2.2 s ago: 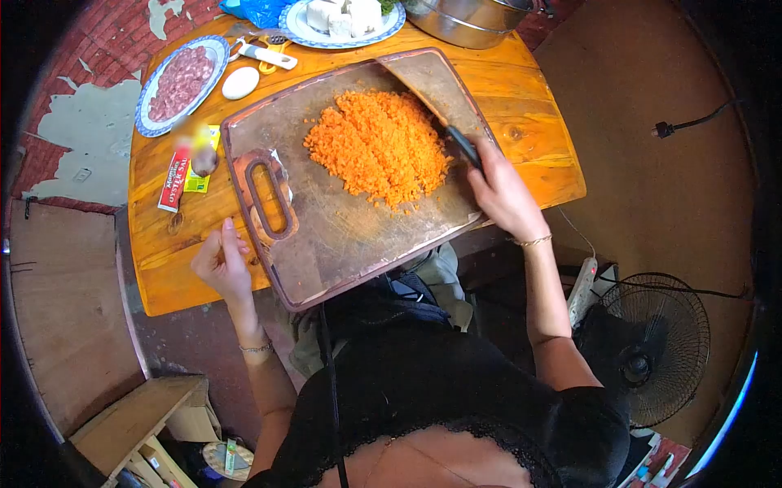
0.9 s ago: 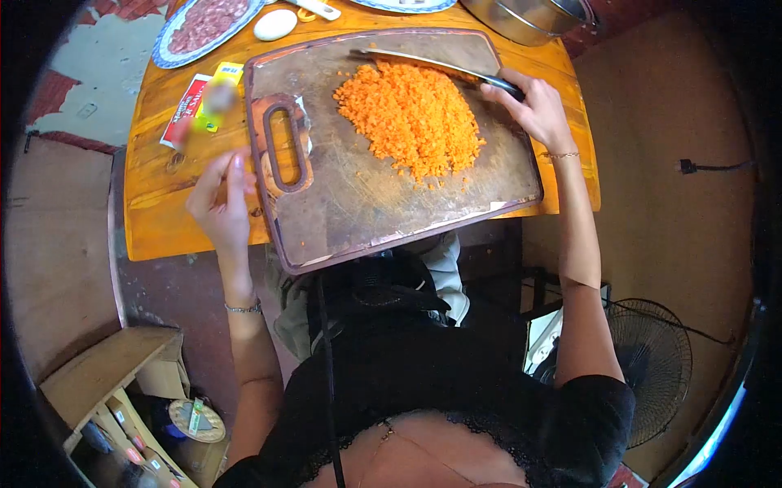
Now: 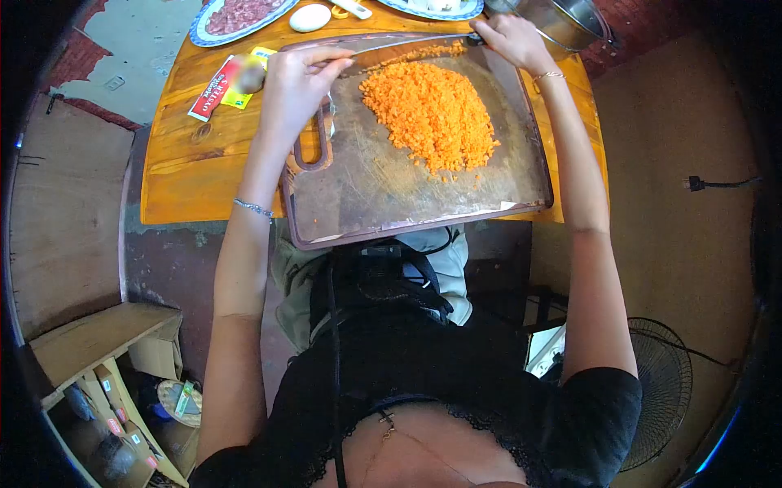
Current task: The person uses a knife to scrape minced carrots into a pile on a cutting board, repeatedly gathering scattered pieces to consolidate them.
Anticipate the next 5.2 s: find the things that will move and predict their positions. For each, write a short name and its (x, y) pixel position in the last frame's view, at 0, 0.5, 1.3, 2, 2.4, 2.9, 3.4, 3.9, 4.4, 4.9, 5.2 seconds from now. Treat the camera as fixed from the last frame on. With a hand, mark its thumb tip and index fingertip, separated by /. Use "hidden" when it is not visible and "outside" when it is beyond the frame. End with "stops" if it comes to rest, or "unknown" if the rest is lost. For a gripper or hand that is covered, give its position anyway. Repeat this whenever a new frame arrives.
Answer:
kitchen knife with black handle: (428, 45) (429, 46) (427, 46) (429, 66) (447, 68) (454, 83) (457, 84) (441, 91) (475, 94) (473, 134) (467, 123)
left hand: (349, 63)/(347, 54) (353, 47)/(344, 34) (342, 69)/(338, 61) (336, 79)/(334, 69) (359, 71)/(357, 60) (371, 84)/(363, 75) (381, 72)/(378, 62) (365, 108)/(360, 100) (393, 86)/(398, 75) (395, 155)/(399, 145) (382, 148)/(384, 139)
right hand: (478, 29)/(483, 32) (471, 33)/(488, 47) (475, 16)/(503, 35) (484, 52)/(502, 70) (502, 61)/(518, 71) (506, 73)/(523, 93) (509, 75)/(527, 99) (509, 52)/(533, 74) (534, 80)/(551, 109) (524, 105)/(531, 119) (519, 93)/(540, 117)

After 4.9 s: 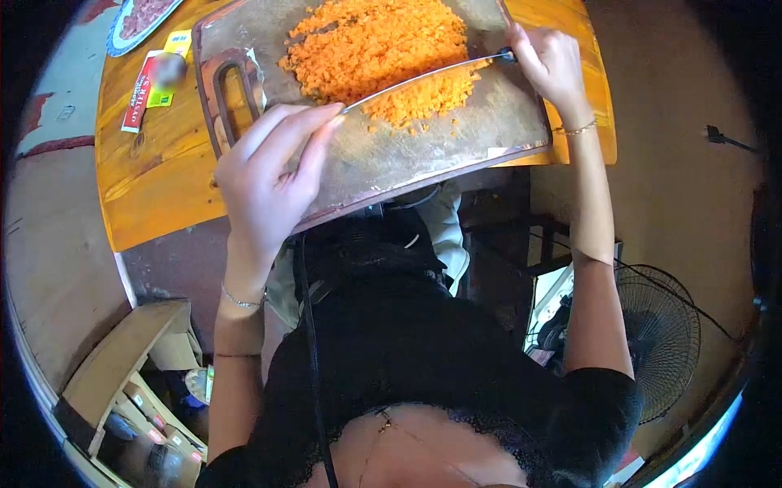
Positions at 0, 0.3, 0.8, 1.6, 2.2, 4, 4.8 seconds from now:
kitchen knife with black handle: (440, 72) (430, 60) (421, 52) (408, 25) (400, 26) hidden (361, 19)
left hand: (332, 123)/(333, 109) (317, 116)/(315, 105) (319, 119)/(317, 109) (334, 121)/(325, 116) (347, 124)/(344, 112) unknown
right hand: (507, 28)/(519, 45) (499, 14)/(530, 42) (482, 4)/(508, 22) outside outside unknown

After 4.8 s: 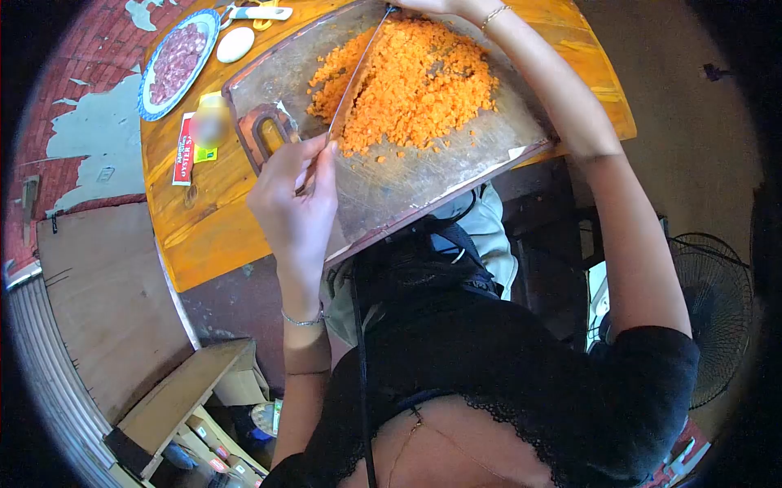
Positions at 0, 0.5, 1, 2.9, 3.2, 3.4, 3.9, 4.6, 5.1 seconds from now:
kitchen knife with black handle: (364, 61) (361, 55) (358, 49) hidden (395, 8) (397, 12) outside (359, 11) (290, 61)

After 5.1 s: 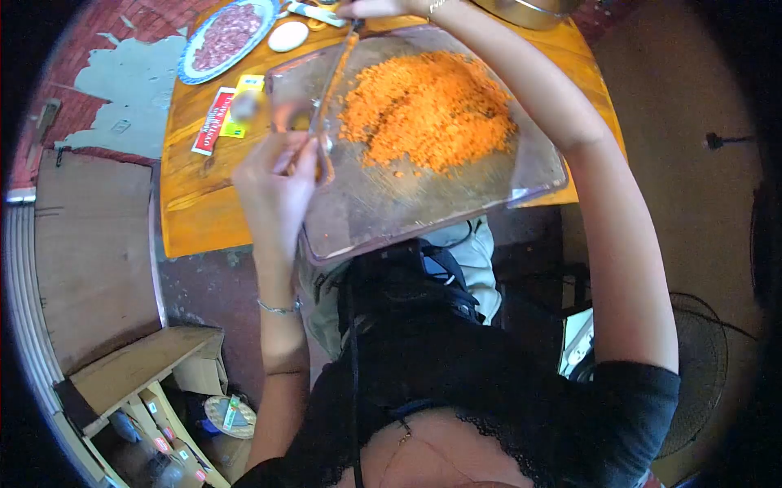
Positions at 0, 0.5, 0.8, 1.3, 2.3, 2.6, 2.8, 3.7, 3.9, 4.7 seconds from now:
kitchen knife with black handle: (340, 66) (394, 64) (362, 48) (372, 50) (425, 160) (442, 129) (441, 117) (437, 121) (434, 133) (431, 136)
pile of minced carrots: (428, 109) (436, 107) (426, 108) (426, 108) (438, 107) (447, 88) (443, 85) (436, 94) stops
left hand: (311, 141)/(303, 137) (375, 133)/(370, 126) (329, 122)/(323, 117) (335, 104)/(333, 99) (319, 160)/(317, 150) (347, 127)/(345, 115) (348, 122)/(343, 110) (326, 136)/(321, 126) (318, 147)/(313, 139) (317, 152)/(311, 146)
right hand: (341, 17)/(361, 7) (386, 13)/(404, 6) (363, 1)/outside (386, 6)/(404, 7) (477, 168)/(502, 156) (493, 137)/(504, 125) (494, 126)/(512, 119) (493, 110)/(504, 106) (474, 77)/(484, 81) (471, 90)/(482, 86)

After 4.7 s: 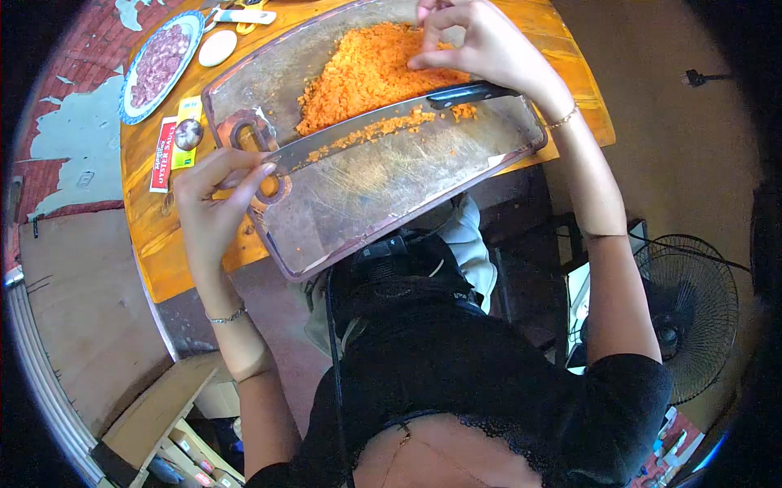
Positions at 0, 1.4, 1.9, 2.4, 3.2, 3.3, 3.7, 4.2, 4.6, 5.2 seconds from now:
kitchen knife with black handle: (385, 120) (335, 124) (335, 125) (323, 113) (339, 93) (336, 95) (332, 104) (324, 100) (310, 110) (318, 118)
left hand: (264, 167)/(256, 163) (239, 78)/(246, 70) (228, 78)/(235, 68) (234, 71)/(240, 62) (251, 59)/(255, 50) (252, 60)/(256, 53) (251, 53)/(252, 42) (234, 69)/(237, 61) (220, 71)/(222, 62) (234, 74)/(236, 64)
right hand: (419, 60)/(431, 53) (410, 192)/(373, 126) (398, 178)/(363, 121) (400, 177)/(357, 114) (405, 138)/(366, 84) (403, 159)/(374, 95) (393, 170)/(372, 113) (388, 140)/(352, 92) (373, 164)/(348, 117) (386, 165)/(359, 117)

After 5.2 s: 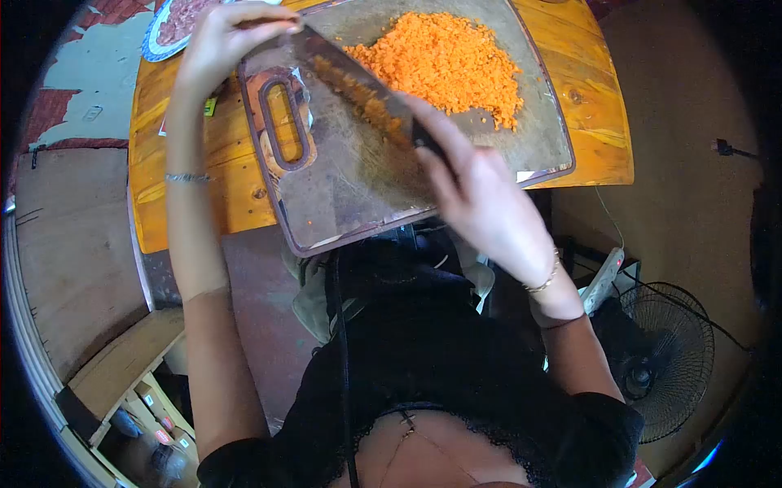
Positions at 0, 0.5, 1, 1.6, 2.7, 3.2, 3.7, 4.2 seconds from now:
kitchen knife with black handle: (364, 93) (364, 131) (465, 67) (551, 83) (562, 79) (529, 75) (518, 73) (556, 78)
left hand: (280, 27)/(285, 16) (265, 56)/(271, 45) (320, 69)/(315, 56) (328, 61)/(331, 38) (301, 75)/(300, 61) (306, 80)/(303, 67) (308, 81)/(305, 68) (304, 82)/(303, 73)
right hand: (428, 158)/(412, 103) (432, 189)/(415, 128) (544, 99)/(531, 63) (567, 136)/(578, 127) (563, 126)/(567, 134) (536, 131)/(548, 133) (517, 122)/(527, 132) (558, 130)/(563, 138)

